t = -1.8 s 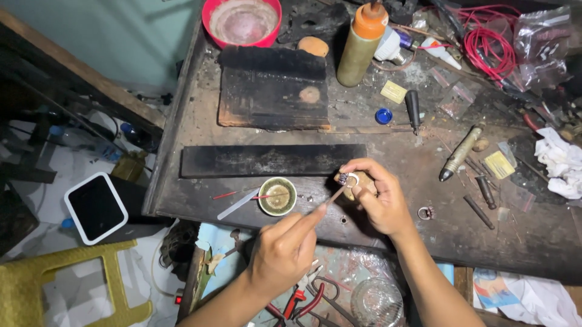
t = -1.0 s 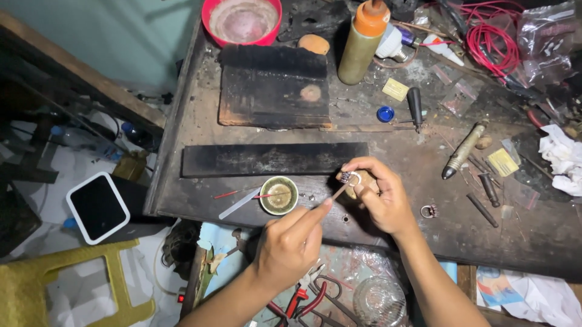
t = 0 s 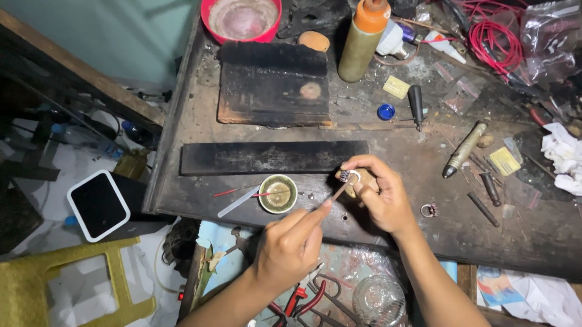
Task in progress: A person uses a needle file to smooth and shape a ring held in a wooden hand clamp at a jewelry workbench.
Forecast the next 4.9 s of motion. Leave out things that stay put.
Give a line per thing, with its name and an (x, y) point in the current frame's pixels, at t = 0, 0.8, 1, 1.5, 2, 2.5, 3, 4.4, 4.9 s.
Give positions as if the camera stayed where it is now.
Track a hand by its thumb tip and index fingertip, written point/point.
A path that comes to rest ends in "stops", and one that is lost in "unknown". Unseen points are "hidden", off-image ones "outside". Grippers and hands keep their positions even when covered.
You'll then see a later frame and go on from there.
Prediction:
silver ring with ornate setting: (351, 176) (351, 177) (351, 177) (351, 178) (351, 177) (351, 177) (352, 177) (350, 177) (369, 173)
thin metal needle file: (336, 195) (335, 197) (335, 196) (338, 195) (336, 199) (339, 195) (337, 196) (338, 196) (336, 212)
left hand: (312, 220)/(330, 204) (309, 223)/(327, 207) (310, 223)/(328, 206) (313, 218)/(330, 202) (311, 225)/(329, 208) (315, 220)/(331, 204) (316, 220)/(331, 203) (314, 220)/(330, 204) (312, 239)/(325, 224)
right hand: (358, 183)/(346, 169) (357, 179)/(346, 169) (358, 183)/(346, 170) (357, 180)/(346, 169) (358, 181)/(346, 169) (361, 184)/(347, 170) (358, 180)/(346, 169) (358, 182)/(345, 170) (369, 184)/(375, 159)

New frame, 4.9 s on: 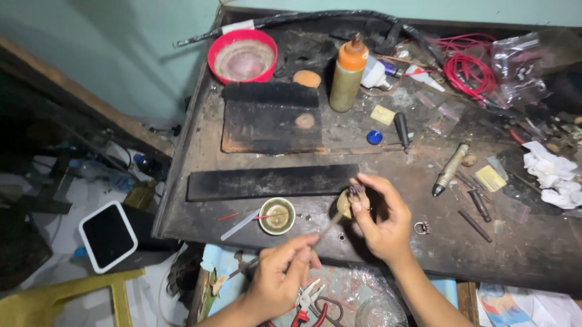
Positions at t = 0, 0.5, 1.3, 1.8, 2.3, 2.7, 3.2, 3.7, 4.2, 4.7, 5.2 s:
silver ring with ornate setting: (356, 191) (369, 217) (369, 216) (362, 212) (342, 194) stops
thin metal needle file: (328, 228) (333, 241) (334, 233) (326, 229) (324, 217) (324, 215) (325, 216) (326, 216) (329, 209) stops
left hand: (307, 254)/(319, 240) (315, 258)/(322, 254) (318, 253)/(324, 241) (310, 253)/(319, 234) (301, 246)/(311, 227) (304, 242)/(315, 226) (303, 243)/(315, 228) (305, 242)/(317, 226) (310, 233)/(323, 215) (307, 242)/(322, 224) (308, 236)/(323, 218)
right hand: (357, 201)/(361, 178) (355, 223)/(383, 215) (354, 222)/(383, 217) (351, 219)/(369, 206) (347, 202)/(339, 180) (348, 200)/(334, 187) stops

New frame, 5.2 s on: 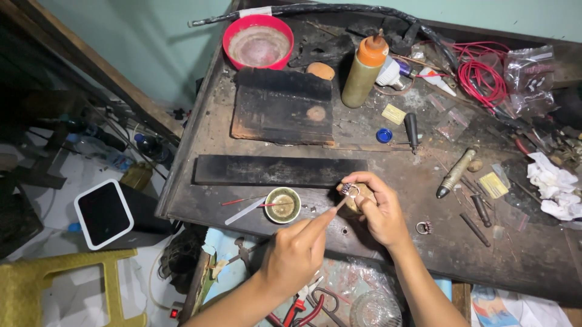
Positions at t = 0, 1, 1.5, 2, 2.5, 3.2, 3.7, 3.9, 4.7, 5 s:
silver ring with ornate setting: (350, 191) (351, 190) (350, 191) (351, 191) (360, 190) (372, 210) (373, 212) (373, 207) (364, 213) (363, 213)
thin metal needle file: (340, 204) (339, 209) (341, 205) (342, 201) (325, 211) (336, 223) (335, 222) (337, 223) (350, 221) (360, 212)
left hand: (317, 227)/(333, 211) (315, 234)/(331, 217) (319, 226)/(334, 209) (320, 223)/(336, 204) (306, 234)/(314, 215) (327, 245)/(331, 225) (326, 244)/(330, 225) (328, 248)/(331, 226) (333, 255)/(341, 233) (336, 243)/(352, 224)
right hand: (360, 197)/(345, 182) (360, 197)/(347, 182) (360, 197)/(346, 182) (361, 198)/(347, 181) (360, 198)/(366, 182) (356, 219)/(385, 207) (358, 215)/(384, 208) (362, 214)/(381, 206) (359, 221)/(373, 217) (363, 220)/(371, 220)

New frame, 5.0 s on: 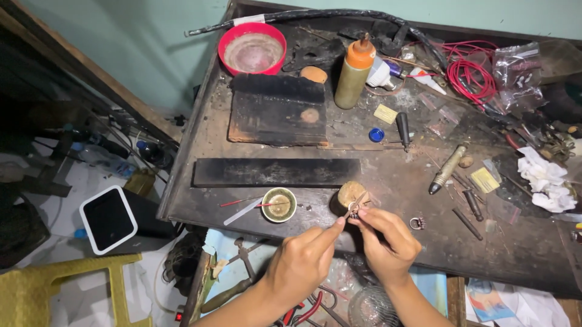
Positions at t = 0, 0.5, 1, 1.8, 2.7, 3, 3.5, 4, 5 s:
thin metal needle file: (351, 209) (350, 214) (345, 222) (345, 222) (347, 218) (350, 213) (346, 221) stops
left hand: (329, 240)/(343, 221) (328, 243)/(343, 225) (326, 251)/(340, 231) (327, 253)/(340, 233) (330, 245)/(344, 227) (334, 242)/(347, 224) (330, 254)/(342, 232) (328, 256)/(341, 235) (330, 250)/(343, 230)

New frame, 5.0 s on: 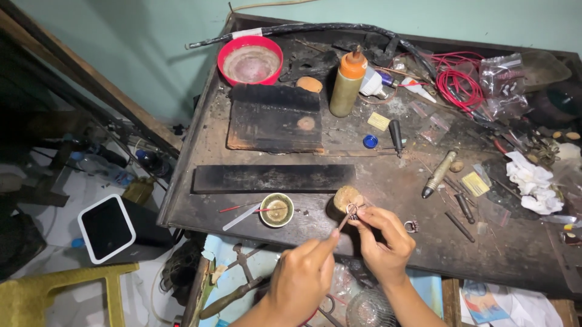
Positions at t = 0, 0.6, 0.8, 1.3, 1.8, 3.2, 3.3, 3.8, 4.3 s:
thin metal needle file: (343, 223) (350, 204) (345, 222) (343, 221) (344, 222) (349, 210) (344, 225) (343, 224) (346, 220)
left hand: (327, 252)/(339, 233) (331, 234)/(346, 215) (331, 254)/(342, 233) (329, 252)/(341, 232) (331, 256)/(341, 233) (331, 241)/(345, 221) (328, 258)/(340, 237) (329, 257)/(340, 237) (334, 251)/(343, 231)

